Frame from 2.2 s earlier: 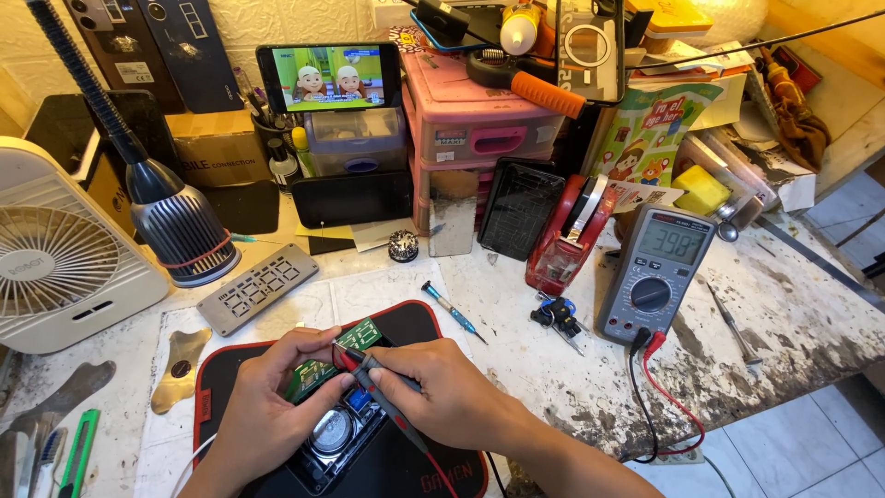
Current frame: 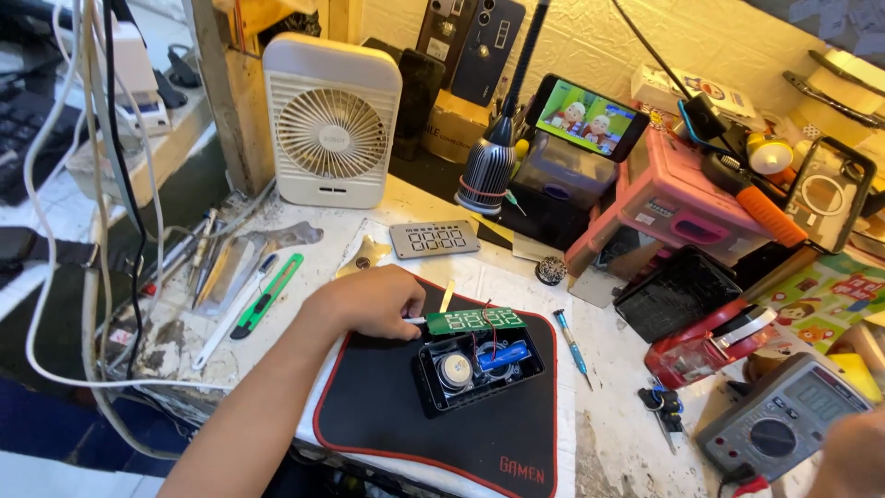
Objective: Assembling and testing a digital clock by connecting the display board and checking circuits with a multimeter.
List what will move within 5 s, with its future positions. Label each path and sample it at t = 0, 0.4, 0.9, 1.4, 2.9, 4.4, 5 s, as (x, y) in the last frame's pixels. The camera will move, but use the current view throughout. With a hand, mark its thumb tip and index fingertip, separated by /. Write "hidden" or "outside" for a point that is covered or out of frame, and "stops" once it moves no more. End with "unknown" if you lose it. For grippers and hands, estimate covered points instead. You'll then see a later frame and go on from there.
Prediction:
white charging cable: (180, 385) (160, 383) stops
left hand: (415, 332)/(409, 318) (455, 342)/(454, 317) (442, 351)/(474, 275) (452, 353)/(493, 279) (451, 357)/(461, 298) (456, 368)/(466, 301) (453, 371)/(466, 298)
right hand: (851, 387)/(857, 373) (471, 317)/(487, 313) (486, 372)/(483, 374) (488, 385)/(501, 395) (518, 337)/(523, 291) (501, 358)/(508, 300) (503, 358)/(513, 297)

